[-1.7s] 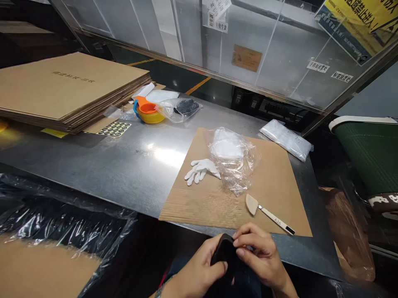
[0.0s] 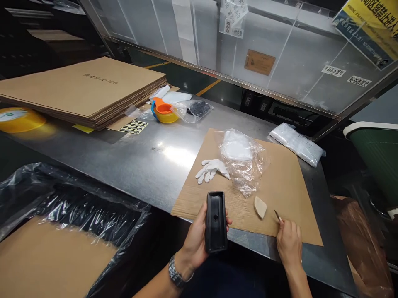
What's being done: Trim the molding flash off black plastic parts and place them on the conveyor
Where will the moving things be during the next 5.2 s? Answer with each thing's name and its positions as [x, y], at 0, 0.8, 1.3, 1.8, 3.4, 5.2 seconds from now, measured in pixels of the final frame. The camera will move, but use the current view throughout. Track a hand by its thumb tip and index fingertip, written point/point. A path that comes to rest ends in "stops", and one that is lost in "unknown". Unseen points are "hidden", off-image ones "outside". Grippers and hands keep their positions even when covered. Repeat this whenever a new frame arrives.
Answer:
black plastic housing: [216, 222] [211, 214] [210, 214] [205, 213] [206, 219] hidden
utility knife: [279, 219] [226, 263] [227, 263] [224, 259] [240, 240] [235, 248]
left hand: [211, 202]/[227, 211] [198, 199]/[204, 187] [197, 199]/[205, 187] [189, 201]/[192, 188] [194, 201]/[206, 193] unknown
right hand: [281, 222]/[279, 227] [223, 256]/[224, 280] [222, 255]/[225, 282] [221, 258]/[221, 280] [244, 246]/[239, 236] [239, 252]/[242, 263]

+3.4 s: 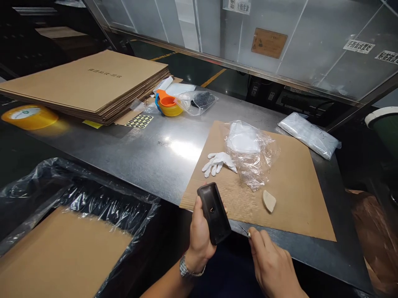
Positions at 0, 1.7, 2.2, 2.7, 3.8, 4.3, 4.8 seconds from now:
black plastic housing: [214, 213] hidden [225, 215] hidden [242, 245] [239, 238] [241, 238]
utility knife: [251, 237] [245, 245] [245, 244] [264, 263] [294, 212] stops
right hand: [254, 242]/[249, 231] [249, 247]/[253, 257] [248, 245]/[251, 255] [255, 233]/[249, 253] [246, 229]/[241, 225] [259, 222]/[253, 215] [247, 241]/[249, 222]

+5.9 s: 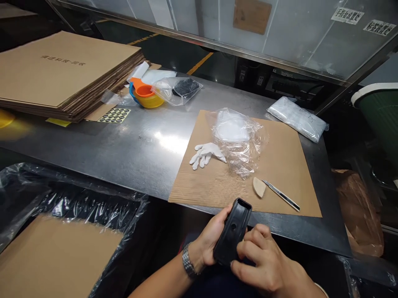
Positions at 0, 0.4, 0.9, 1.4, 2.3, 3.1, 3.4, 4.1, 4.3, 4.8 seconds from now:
black plastic housing: [233, 232] [231, 234] [230, 222] [244, 220] [243, 221] [243, 220] [243, 221] [243, 220] [243, 219] [242, 207]
left hand: [235, 206]/[243, 223] [232, 205]/[243, 228] [230, 204]/[238, 199] [237, 233]/[243, 206] [236, 241]/[243, 210] [238, 234]/[245, 213] [237, 232]/[245, 214] [234, 223]/[240, 214] [233, 222]/[241, 214] [229, 207]/[236, 209]
right hand: [241, 261]/[234, 271] [251, 243]/[244, 247] [240, 214]/[246, 194] [251, 202]/[248, 191] [250, 206]/[252, 192] [248, 207]/[252, 193] [248, 207]/[253, 194] [249, 205]/[249, 195] [248, 203]/[247, 195] [244, 193]/[246, 184]

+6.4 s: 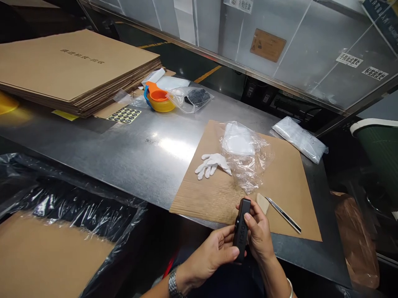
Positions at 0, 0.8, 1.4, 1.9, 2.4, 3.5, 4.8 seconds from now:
black plastic housing: [241, 230] [230, 231] [239, 215] [244, 205] stops
small clear plastic bag: hidden hidden hidden [243, 173] [248, 172] [246, 202] [228, 202]
left hand: [242, 252]/[250, 231] [231, 212]/[238, 228] [235, 245]/[238, 221] unknown
right hand: [245, 213]/[245, 199] [232, 227]/[235, 201] [237, 202]/[243, 188] [242, 160]/[243, 161] [250, 160]/[248, 167] [240, 212]/[241, 218] [232, 216]/[227, 209]

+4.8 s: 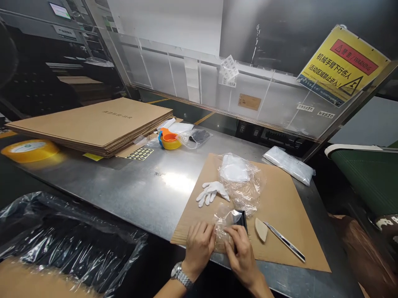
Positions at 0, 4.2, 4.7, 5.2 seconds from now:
black plastic housing: hidden outside [343, 182] [223, 219]
right hand: [230, 239]/[225, 231] outside [353, 190]/[352, 181] [256, 231]/[256, 222]

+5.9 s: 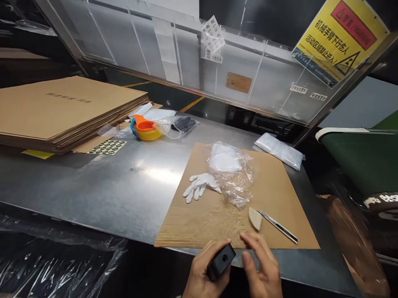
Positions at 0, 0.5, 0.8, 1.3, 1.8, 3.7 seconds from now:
black plastic housing: [221, 261] [221, 278] [231, 271] [228, 275] [219, 271] [212, 264]
beige wedge-shaped sponge: [255, 218] [248, 228] [228, 292] [244, 273] hidden [250, 223]
left hand: [229, 263]/[233, 244] [231, 278]/[234, 263] [231, 278]/[234, 278] [239, 288]/[240, 256] [218, 238]/[228, 232] [215, 238]/[210, 220]
right hand: [246, 251]/[241, 233] [248, 233]/[248, 219] outside/[236, 270] [246, 287]/[242, 250] unknown

